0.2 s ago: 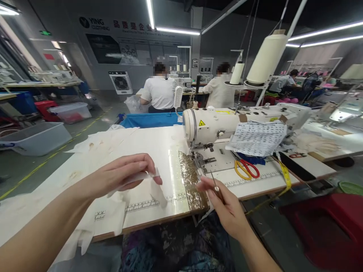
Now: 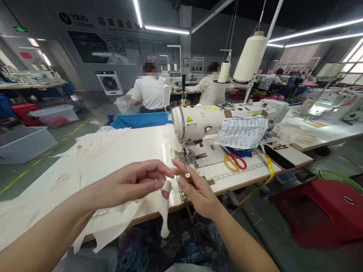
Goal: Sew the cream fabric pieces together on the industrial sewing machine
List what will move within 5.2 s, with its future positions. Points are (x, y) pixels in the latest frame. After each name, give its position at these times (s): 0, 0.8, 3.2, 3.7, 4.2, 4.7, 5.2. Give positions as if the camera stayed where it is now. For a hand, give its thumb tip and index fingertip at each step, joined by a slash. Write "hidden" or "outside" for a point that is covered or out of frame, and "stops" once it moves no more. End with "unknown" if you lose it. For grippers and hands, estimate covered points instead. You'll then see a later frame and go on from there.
wooden-handled awl: (187, 175) (225, 238) hidden hidden (227, 210) (217, 195) (211, 191)
cream fabric piece: (164, 202) (185, 246) (193, 192) (192, 184) (193, 177) (196, 178) (195, 183)
left hand: (164, 179)/(172, 179) (180, 236)/(166, 241) (186, 167)/(187, 159) (186, 167)/(188, 160) (186, 168)/(188, 161) (186, 167)/(188, 161) (181, 163)/(186, 158)
right hand: (181, 184)/(172, 165) (209, 243)/(200, 250) unknown

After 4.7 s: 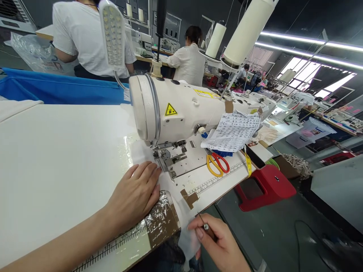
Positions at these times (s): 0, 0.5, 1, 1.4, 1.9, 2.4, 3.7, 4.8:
wooden-handled awl: (206, 227) (196, 220) (194, 222) (188, 224) (195, 234) (201, 235) (169, 169) (164, 169)
cream fabric piece: (173, 195) (173, 201) (167, 203) (163, 197) (165, 196) (172, 196) (153, 179) (154, 183)
left hand: (159, 184)/(161, 170) (150, 176)/(157, 165) (153, 176)/(159, 165) (153, 177)/(159, 166) (156, 182)/(162, 170) (155, 179)/(161, 167) (155, 164)/(155, 165) (157, 164)/(152, 163)
right hand: (195, 225)/(185, 231) (188, 223)/(177, 220) (186, 223)/(175, 220) (180, 222)/(169, 225) (186, 231)/(175, 236) (193, 235)/(181, 228) (169, 183)/(164, 177) (167, 183)/(164, 176)

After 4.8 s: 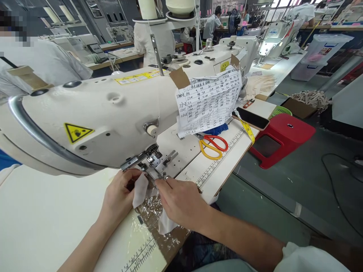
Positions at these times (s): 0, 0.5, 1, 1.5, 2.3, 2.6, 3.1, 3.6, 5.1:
wooden-handled awl: (154, 179) (155, 177) (206, 246) (203, 237) (200, 224) (190, 216) (174, 204) (160, 196) (156, 182)
cream fabric piece: (149, 198) (149, 197) (166, 206) (175, 205) (180, 230) (175, 232) (165, 227) (157, 224) (147, 200)
left hand: (143, 178)/(142, 177) (142, 178)/(141, 179) (134, 193)/(150, 180) (137, 199)/(153, 179) (131, 192)/(147, 177) (133, 190)/(148, 178) (137, 189)/(147, 180) (138, 190)/(148, 182) (138, 175)/(141, 176)
right hand: (162, 192)/(157, 185) (163, 191)/(157, 183) (209, 245)/(199, 251) unknown

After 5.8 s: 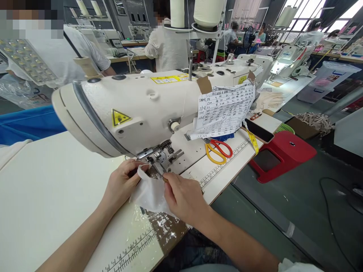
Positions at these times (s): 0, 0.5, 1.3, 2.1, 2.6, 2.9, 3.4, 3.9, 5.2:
wooden-handled awl: (162, 177) (161, 177) (160, 176) (190, 220) (188, 213) (184, 207) (179, 204) (170, 195) (198, 187)
cream fabric piece: (151, 193) (150, 193) (153, 192) (170, 224) (172, 217) (171, 214) (167, 210) (154, 199) (134, 179)
left hand: (147, 166)/(147, 169) (147, 167)/(147, 169) (143, 169)/(143, 168) (153, 182)/(156, 172) (156, 187)/(157, 170) (156, 192)/(159, 172) (158, 197)/(162, 178) (150, 186)/(154, 171) (155, 192)/(159, 175)
right hand: (167, 184)/(162, 177) (165, 184)/(161, 179) (166, 184)/(163, 178) (196, 228)/(186, 226) (194, 220)/(183, 214) (191, 213)/(181, 208) (186, 209)/(175, 204) (177, 201)/(167, 197) (192, 190)/(187, 188)

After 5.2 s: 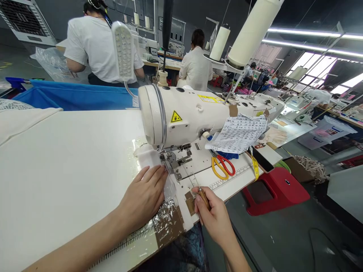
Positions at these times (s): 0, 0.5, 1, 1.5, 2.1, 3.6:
wooden-handled awl: (201, 193) (202, 193) (200, 192) (175, 202) (162, 181) (155, 210)
cream fabric piece: (156, 168) (149, 161) (145, 158) (142, 149) (142, 148) (131, 146)
left hand: (163, 186)/(168, 173) (165, 188)/(169, 174) (164, 187)/(169, 173) (159, 179)/(164, 167) (157, 175)/(163, 165) outside
right hand: (197, 194)/(190, 192) (196, 193)/(190, 191) (198, 195)/(194, 182) (172, 198)/(164, 193) (169, 191)/(163, 182) (143, 215)/(144, 204)

